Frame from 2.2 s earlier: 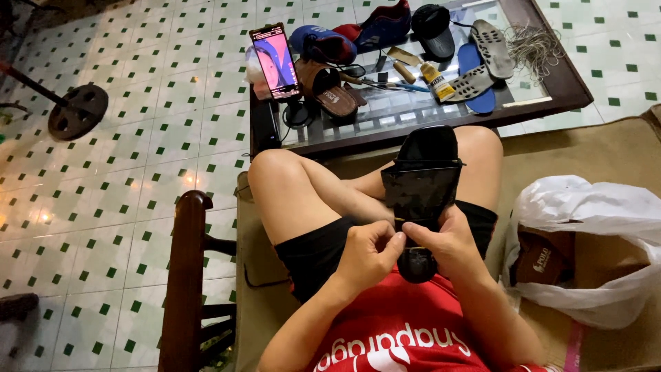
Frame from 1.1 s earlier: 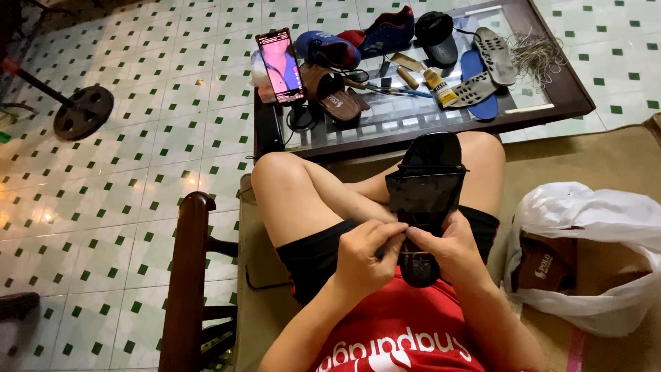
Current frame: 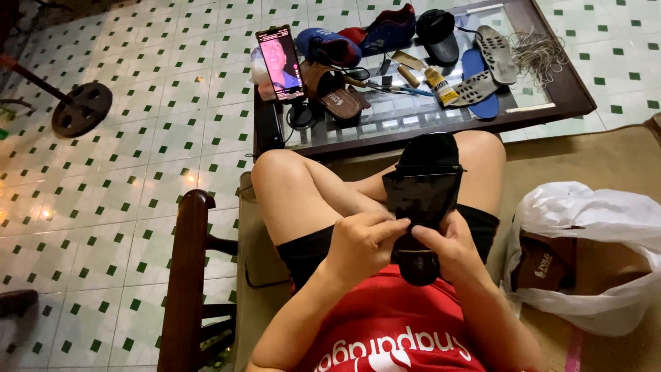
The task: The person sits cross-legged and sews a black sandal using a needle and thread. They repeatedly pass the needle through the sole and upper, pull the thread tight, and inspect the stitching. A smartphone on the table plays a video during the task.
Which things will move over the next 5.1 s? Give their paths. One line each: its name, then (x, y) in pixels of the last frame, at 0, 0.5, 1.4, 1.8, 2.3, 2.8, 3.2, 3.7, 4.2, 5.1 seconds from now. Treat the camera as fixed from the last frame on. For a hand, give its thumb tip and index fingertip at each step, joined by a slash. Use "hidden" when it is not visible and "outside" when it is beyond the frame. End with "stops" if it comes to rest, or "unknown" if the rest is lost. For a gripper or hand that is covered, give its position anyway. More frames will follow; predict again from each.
black slide sandal: (423, 205) (423, 202) (413, 188) (419, 172) (415, 184) (416, 186) (414, 186) (425, 183) (422, 197) (414, 213)
left hand: (399, 222)/(410, 227) (396, 217)/(405, 218) (392, 222)/(385, 216) (393, 205)/(385, 202) (404, 217)/(389, 207) (407, 228)/(395, 212) (400, 224)/(389, 214) (398, 202)/(393, 206) (400, 216)/(399, 217) (396, 240)/(401, 227)
right hand: (412, 231)/(415, 209) (415, 230)/(413, 209) (414, 219)/(411, 193) (410, 211)/(407, 184) (409, 216)/(408, 183) (407, 217)/(405, 180) (409, 217)/(405, 186) (412, 211)/(405, 198) (416, 215)/(403, 209) (409, 231)/(398, 213)

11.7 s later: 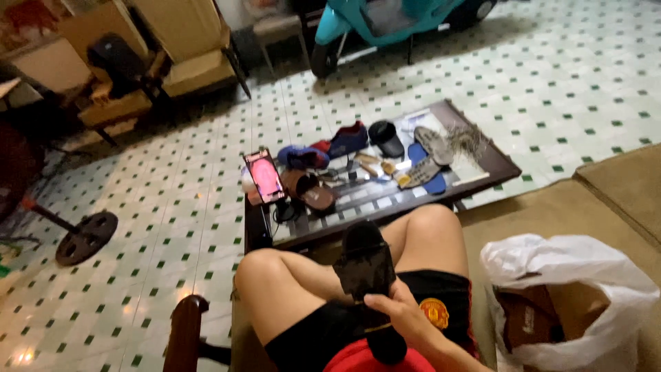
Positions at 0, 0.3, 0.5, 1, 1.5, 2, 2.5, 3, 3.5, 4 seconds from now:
black slide sandal: (370, 284) (370, 280) (371, 274) (368, 278) (368, 275) (379, 259) (369, 267) (371, 270) stops
right hand: (371, 299)/(365, 284) (372, 295)/(365, 279) (374, 290)/(365, 273) (372, 295)/(364, 280) (372, 293)/(365, 276) (385, 273)/(375, 267) (388, 275)/(385, 280) (385, 285)/(374, 277) stops

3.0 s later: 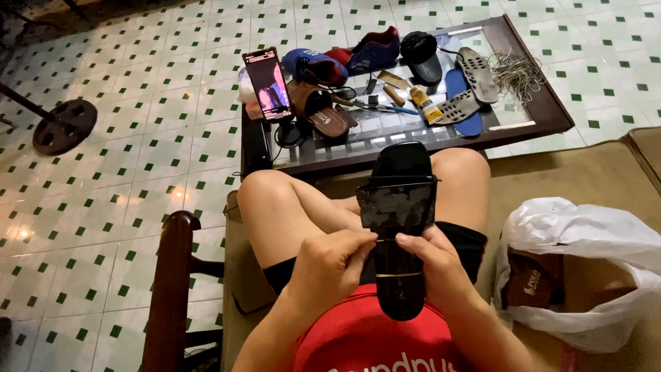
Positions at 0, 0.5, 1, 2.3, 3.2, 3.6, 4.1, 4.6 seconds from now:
black slide sandal: (399, 222) (398, 229) (400, 226) (395, 222) (408, 223) (405, 223) (388, 241) (372, 248)
left hand: (366, 249)/(375, 238) (368, 255)/(375, 246) (373, 252)/(376, 239) (382, 255)/(371, 251) (385, 248)/(385, 241) (376, 250)/(376, 233) (369, 266)/(361, 250) (376, 278)/(363, 275)
right hand: (408, 238)/(395, 228) (407, 245)/(392, 235) (409, 242)/(395, 231) (401, 243)/(391, 224) (407, 241)/(395, 228) (411, 241)/(400, 231) (387, 247)/(402, 256) (391, 283)/(395, 268)

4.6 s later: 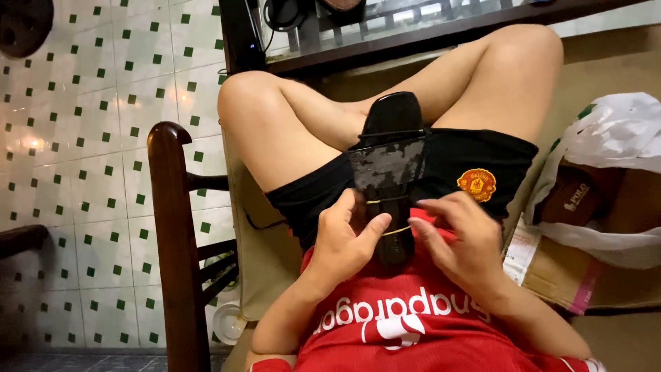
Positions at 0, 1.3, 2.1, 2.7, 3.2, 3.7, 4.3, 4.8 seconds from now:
black slide sandal: (389, 180) (422, 189) (429, 199) (426, 199) (416, 204) (414, 204) (423, 105) (433, 43)
left hand: (394, 217)/(378, 213) (388, 232)/(393, 216) (392, 226)/(395, 222) (394, 238)/(404, 217) (393, 234)/(385, 237) (389, 222)/(381, 229) (303, 73)/(306, 61) outside
right hand: (412, 220)/(418, 202) (409, 220)/(411, 214) (409, 232)/(412, 229) (413, 237)/(408, 225) (412, 244)/(405, 233) (426, 239)/(419, 198) (423, 104)/(426, 97) (434, 36)/(436, 34)

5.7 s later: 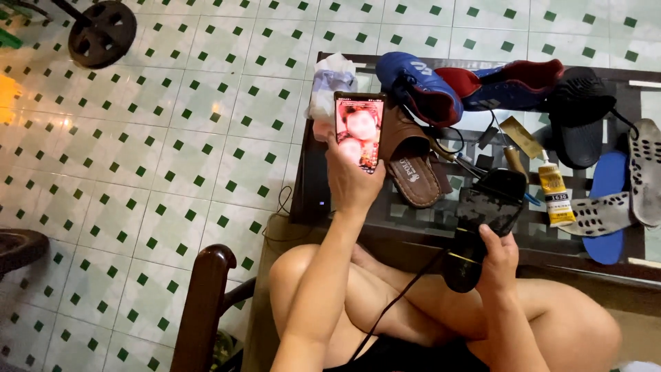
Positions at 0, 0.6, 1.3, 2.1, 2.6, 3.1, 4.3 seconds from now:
black slide sandal: (484, 227) (499, 229) (430, 142) (439, 162) (443, 164) (445, 162) (434, 173)
smartphone: (358, 133) (361, 115) (324, 83) stops
left hand: (383, 164)/(332, 132) (391, 147)/(329, 120) (409, 158)/(410, 148) (410, 167)/(424, 164) (420, 170)/(420, 171) (423, 170)/(422, 168) (410, 187)/(408, 182)
right hand: (485, 227)/(489, 218) (502, 233)/(505, 220) (436, 145)/(433, 140) (444, 174)/(443, 163) (447, 178)/(445, 164) (449, 177)/(448, 163) (437, 192)/(440, 173)

